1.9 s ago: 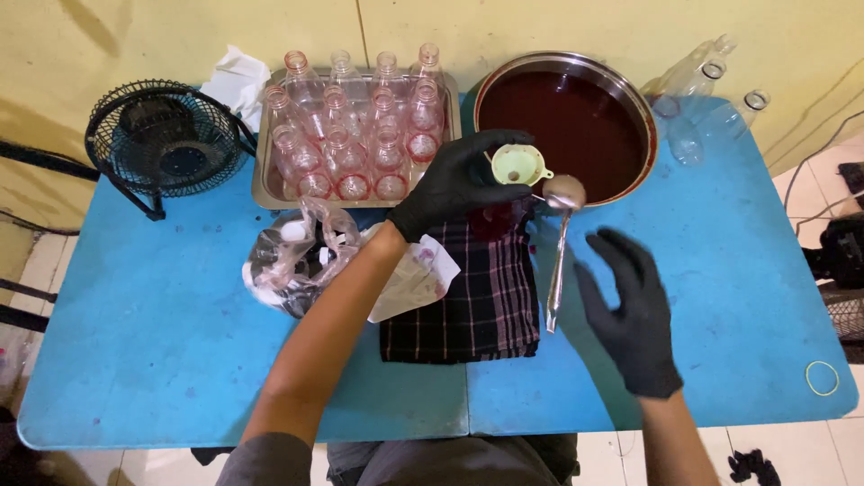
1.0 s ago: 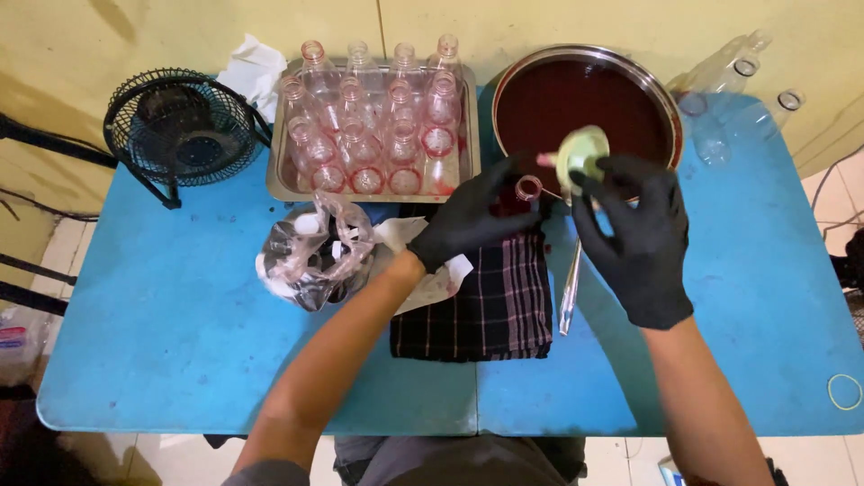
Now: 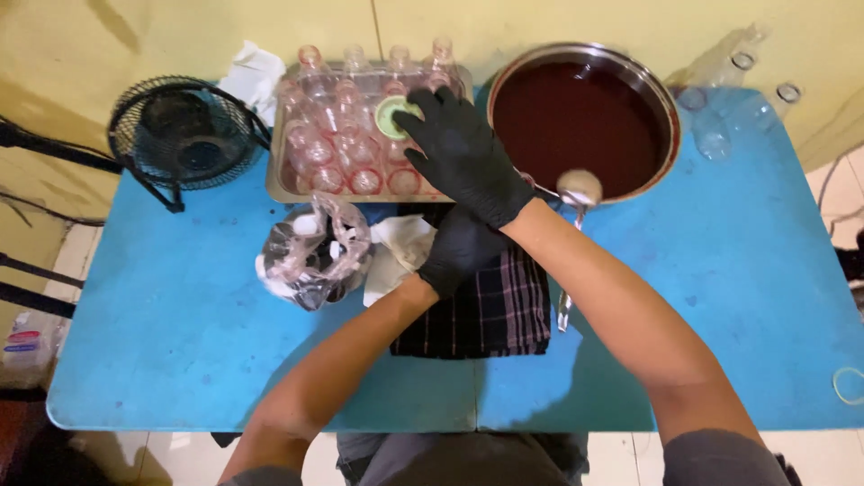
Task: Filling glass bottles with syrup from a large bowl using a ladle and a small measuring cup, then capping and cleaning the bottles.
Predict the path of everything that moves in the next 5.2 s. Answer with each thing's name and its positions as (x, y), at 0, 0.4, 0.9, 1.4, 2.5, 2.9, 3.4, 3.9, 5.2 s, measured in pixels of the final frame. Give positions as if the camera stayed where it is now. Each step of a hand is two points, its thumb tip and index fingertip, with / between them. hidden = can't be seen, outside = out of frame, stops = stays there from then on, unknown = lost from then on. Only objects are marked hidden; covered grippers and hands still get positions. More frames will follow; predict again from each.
bottle of dark red syrup: (512, 203) (513, 205) (517, 160) (537, 126) (526, 141) (528, 149) (526, 198) (527, 204) (511, 206)
left hand: (520, 224)/(511, 203) (537, 231)/(519, 187) (543, 206)/(512, 137) (545, 182)/(514, 112) (523, 193)/(503, 130) (543, 197)/(522, 122) (557, 226)/(526, 168) (551, 242)/(533, 184) (496, 261)/(481, 236)
right hand: (407, 144)/(397, 118) (582, 226)/(586, 196) (547, 301)/(550, 283) (542, 304)/(545, 287) (547, 306)/(552, 294) (547, 306)/(550, 288) (563, 287)/(563, 273) (330, 240)/(352, 236) (329, 222)/(340, 219)

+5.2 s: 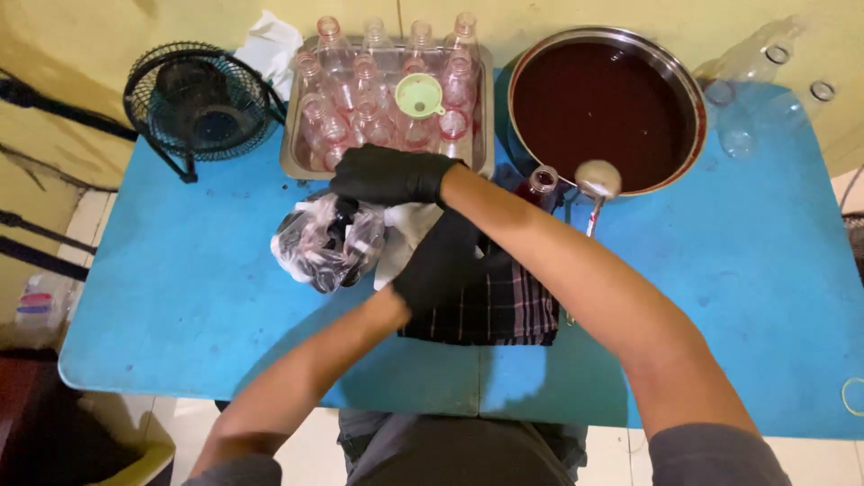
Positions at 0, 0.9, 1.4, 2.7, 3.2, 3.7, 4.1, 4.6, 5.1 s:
bottle of dark red syrup: (535, 190) (535, 190) (535, 190) (526, 198) (519, 207) (485, 229) (476, 225) (474, 224) (480, 243)
black bottle cap: hidden hidden hidden (552, 174) (531, 171) (508, 168) (488, 166) (486, 168) (502, 186)
left hand: (507, 252)/(493, 226) (367, 188)/(358, 178) (440, 196)/(420, 154) (554, 214)/(534, 163) (550, 239)/(528, 159) (508, 237)/(491, 189) (501, 240)/(484, 187) (496, 243)/(480, 192) (498, 263)/(499, 205)
right hand: (339, 203)/(350, 201) (369, 217)/(359, 182) (547, 185)/(540, 136) (534, 180)/(539, 158) (527, 160)/(523, 144) (490, 153)/(470, 149) (494, 167)/(477, 154) (486, 160)/(481, 152) (509, 196)/(507, 149)

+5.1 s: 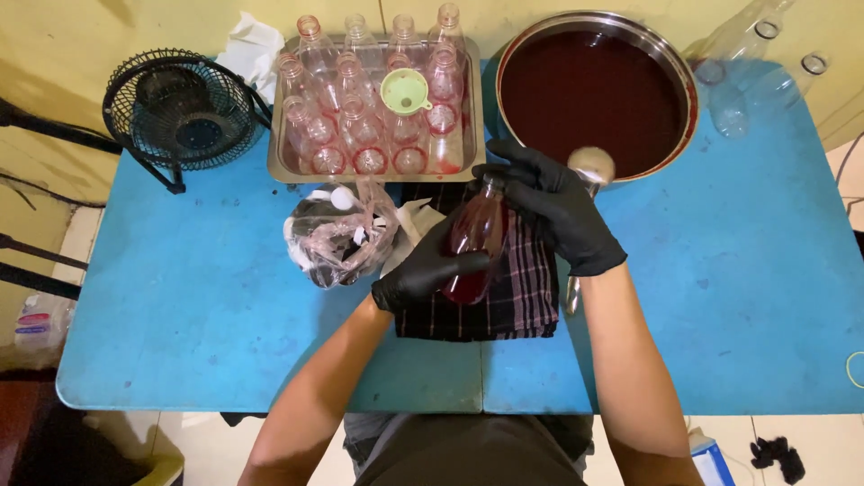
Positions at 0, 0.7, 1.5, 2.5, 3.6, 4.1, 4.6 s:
bottle of dark red syrup: (475, 240) (431, 205) (449, 198) (463, 208) (465, 207) (455, 193) (504, 194)
black bottle cap: (494, 181) (415, 137) (439, 146) (445, 154) (441, 160) (418, 122) (518, 140)
stained white tissue: (414, 228) (434, 273) (448, 250) (492, 231) (510, 252) (515, 216) (547, 177)
left hand: (494, 260)/(493, 201) (404, 184)/(416, 170) (446, 213)/(422, 177) (440, 209)/(437, 174) (452, 204)/(439, 158) (412, 155)/(452, 143) (479, 186)/(481, 156)
right hand: (502, 191)/(497, 143) (460, 279)/(452, 262) (449, 278)/(465, 246) (482, 262)/(490, 220) (503, 283)/(511, 249) (508, 239)/(502, 208) (522, 214)/(541, 172)

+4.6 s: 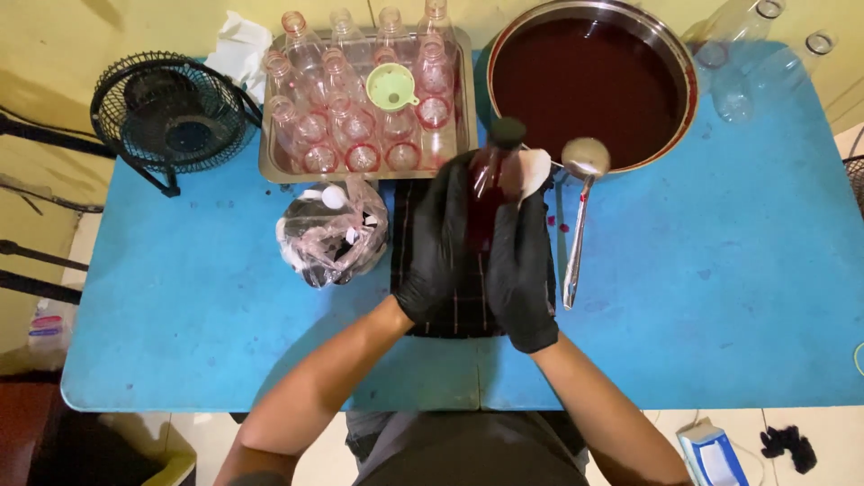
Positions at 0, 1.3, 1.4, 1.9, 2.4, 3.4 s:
bottle of dark red syrup: (491, 189) (479, 209) (463, 207) (459, 219) (481, 218) (454, 218)
black bottle cap: (508, 132) (452, 145) (433, 143) (434, 148) (475, 188) (467, 198)
stained white tissue: (532, 171) (512, 195) (489, 198) (489, 197) (497, 267) (487, 222)
left hand: (469, 180)/(471, 150) (464, 183)/(448, 137) (460, 183)/(435, 136) (443, 181)/(424, 128) (515, 241)/(487, 158) (479, 220)/(449, 176)
right hand: (512, 208)/(532, 165) (498, 234)/(508, 188) (472, 241)/(486, 187) (488, 227)/(474, 188) (528, 240)/(517, 248) (458, 215)/(474, 176)

